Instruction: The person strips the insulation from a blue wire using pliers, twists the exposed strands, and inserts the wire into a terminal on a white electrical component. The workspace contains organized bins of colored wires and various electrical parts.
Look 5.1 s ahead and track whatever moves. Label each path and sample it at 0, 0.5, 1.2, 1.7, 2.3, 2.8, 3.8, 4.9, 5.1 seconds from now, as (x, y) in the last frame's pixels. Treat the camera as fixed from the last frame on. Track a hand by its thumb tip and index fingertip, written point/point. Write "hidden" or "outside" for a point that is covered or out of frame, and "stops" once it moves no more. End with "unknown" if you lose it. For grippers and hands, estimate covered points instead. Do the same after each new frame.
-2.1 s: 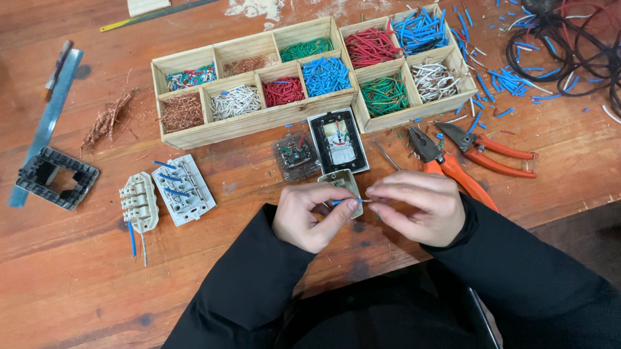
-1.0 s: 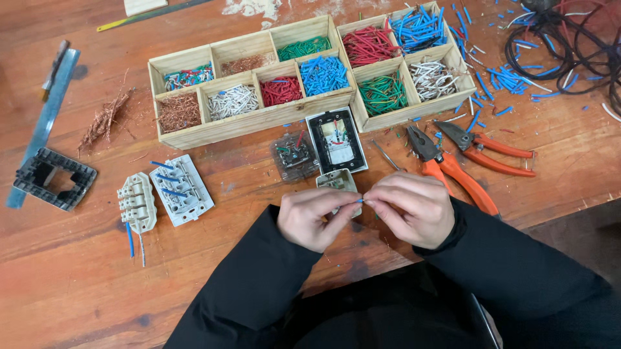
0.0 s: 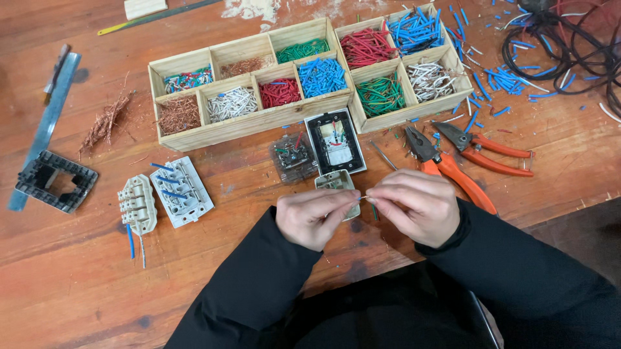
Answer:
orange and grey combination pliers: (438, 162) (438, 162) (459, 181) (436, 168) (425, 171) stops
left hand: (355, 198)/(362, 197) (353, 196)/(354, 188) (360, 190)/(364, 185) (357, 197)/(360, 191) (356, 196)/(358, 195) (359, 199)/(356, 191) (354, 195)/(357, 195) (351, 195)/(355, 201) (352, 196)/(355, 193)
right hand: (372, 195)/(369, 199) (418, 171)/(416, 173) (443, 194)/(441, 154) (444, 145)/(419, 140) (433, 144)/(413, 145) (438, 150)/(415, 146) (435, 154)/(416, 146) (435, 153)/(410, 148) (433, 158)/(412, 150)

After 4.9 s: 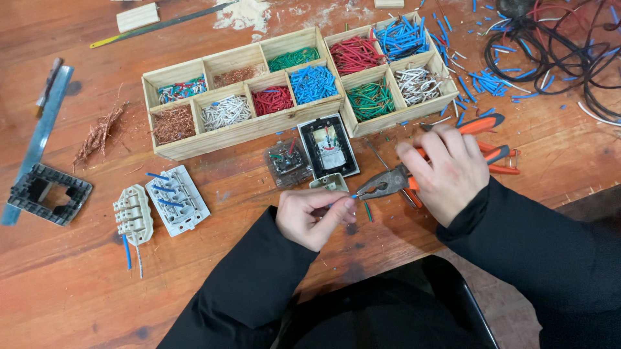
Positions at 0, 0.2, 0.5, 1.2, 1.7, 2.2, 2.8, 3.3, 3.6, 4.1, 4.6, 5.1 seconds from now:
left hand: (348, 198)/(351, 203) (349, 198)/(352, 196) (356, 205)/(352, 189) (348, 196)/(355, 204) (348, 196)/(352, 204) (353, 199)/(355, 193) (354, 200)/(357, 198) (351, 200)/(355, 210) (349, 197)/(354, 212) (350, 198)/(353, 194) (353, 199)/(354, 200) (355, 200)/(357, 205)
right hand: (428, 154)/(403, 150) (425, 159)/(405, 152) (428, 157)/(408, 151) (428, 160)/(409, 153) (430, 157)/(404, 151) (424, 181)/(408, 156) (421, 171)/(404, 157) (427, 156)/(401, 149) (429, 154)/(401, 152) (426, 159)/(407, 157) (422, 163)/(405, 156) (428, 150)/(404, 147)

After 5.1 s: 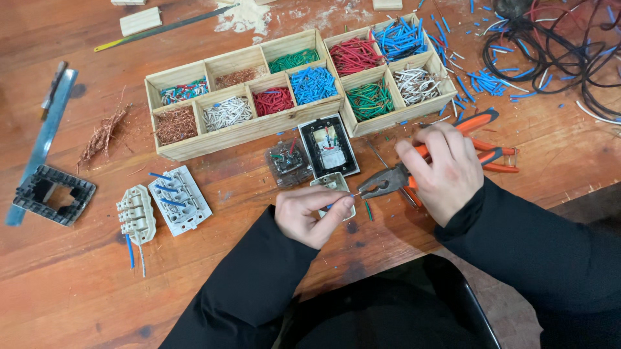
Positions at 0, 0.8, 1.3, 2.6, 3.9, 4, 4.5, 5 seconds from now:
short blue wire: (343, 200) (348, 198) (348, 197) (340, 195) (353, 197) (347, 196) (334, 182) (354, 195)
orange and grey combination pliers: (419, 169) (419, 173) (421, 172) (422, 166) (418, 175) (423, 172) (446, 169) (423, 167)
left hand: (354, 198)/(356, 203) (349, 198)/(353, 201) (352, 202)/(350, 194) (344, 194)/(348, 193) (348, 199)/(354, 198) (347, 200)/(350, 196) (335, 185)/(338, 179) (345, 193)/(345, 191)
right hand: (426, 149)/(402, 146) (425, 156)/(405, 155) (424, 164)/(406, 155) (424, 151)/(407, 147) (419, 171)/(403, 155) (430, 165)/(410, 151) (432, 185)/(448, 150) (417, 182)/(423, 150)

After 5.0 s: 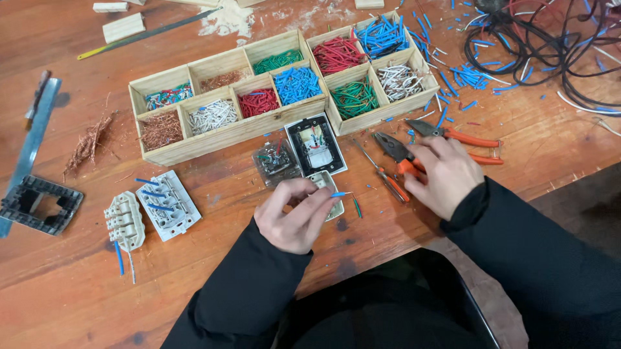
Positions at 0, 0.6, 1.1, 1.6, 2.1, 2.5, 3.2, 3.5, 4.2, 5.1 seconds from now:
short blue wire: (338, 195) (340, 195) (315, 189) (327, 205) (327, 213) (324, 219) (345, 230) (336, 227) (328, 217) (360, 188)
left hand: (329, 193)/(329, 191) (333, 198)/(329, 189) (305, 195)/(305, 191) (313, 204)/(317, 203) (314, 206)/(319, 207) (316, 209)/(319, 213) (329, 224)/(335, 225) (324, 219)/(329, 220) (317, 213)/(321, 213) (335, 238)/(307, 184)
right hand: (405, 179)/(410, 148) (348, 193)/(347, 188) (331, 181)/(329, 184) (337, 192)/(333, 196) (343, 212)/(338, 212) (337, 218)/(336, 217) (355, 227)/(360, 229) (348, 234)/(351, 234) (343, 219)/(345, 217) (356, 196)/(364, 158)

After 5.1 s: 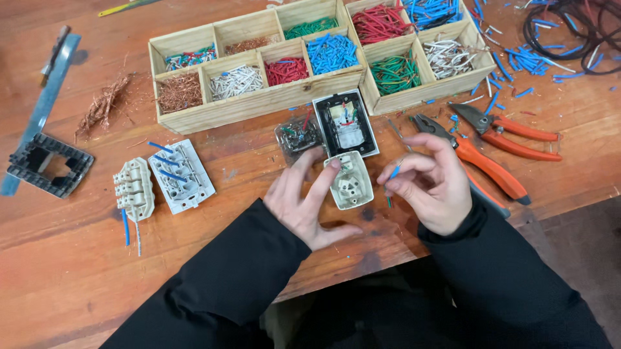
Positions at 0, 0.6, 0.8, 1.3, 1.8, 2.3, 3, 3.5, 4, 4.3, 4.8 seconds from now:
short blue wire: (395, 173) (384, 185) (381, 185) (377, 199) (380, 198) (377, 198) (374, 199) (373, 200) (371, 200) stops
off-white socket housing: (348, 180) (350, 180) (342, 180) (346, 191) stops
left hand: (364, 225)/(339, 160) (364, 204)/(342, 144) (361, 210)/(327, 144) (355, 228)/(338, 159) (353, 230)/(340, 158) (354, 229)/(343, 152) (356, 226)/(330, 171) (362, 224)/(334, 150) (361, 225)/(335, 155) (360, 226)/(336, 160) (360, 227)/(336, 160)
right hand: (390, 182)/(403, 139) (379, 185)/(384, 178) (379, 190)/(382, 183) (383, 200)/(392, 198) (385, 200)/(393, 198) (384, 200)/(392, 198) (381, 202)/(389, 198) (379, 201)/(386, 198) (378, 200)/(382, 198) (378, 201)/(383, 199) (374, 203)/(379, 203)

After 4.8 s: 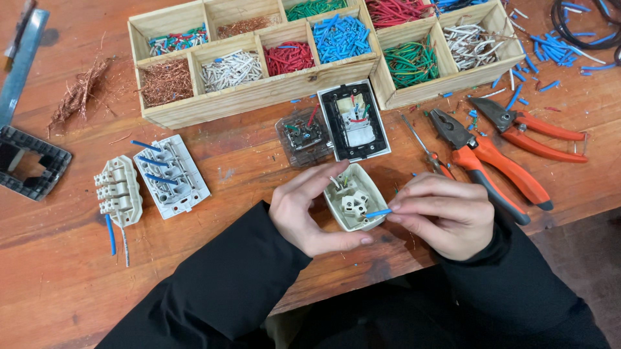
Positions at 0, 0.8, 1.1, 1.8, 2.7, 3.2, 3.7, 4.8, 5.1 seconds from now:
short blue wire: (379, 212) (366, 208) (366, 205) (363, 203) (355, 207) (353, 211) (363, 224) (360, 219) (363, 218)
off-white socket housing: (355, 197) (347, 189) (347, 189) (345, 188) (340, 192) (341, 197) (347, 207) stops
left hand: (370, 240)/(344, 164) (365, 220)/(333, 157) (362, 216)/(333, 155) (363, 215)/(331, 157) (355, 211)/(334, 162) (354, 217)/(332, 162) (367, 231)/(340, 173) (363, 225)/(332, 167) (364, 228)/(339, 175)
right hand: (387, 214)/(392, 215) (372, 211)/(380, 218) (372, 205)/(376, 211) (373, 204)/(373, 208) (357, 205)/(368, 199) (358, 213)/(363, 211) (378, 231)/(372, 226) (367, 224)/(363, 219) (367, 220)/(370, 217)

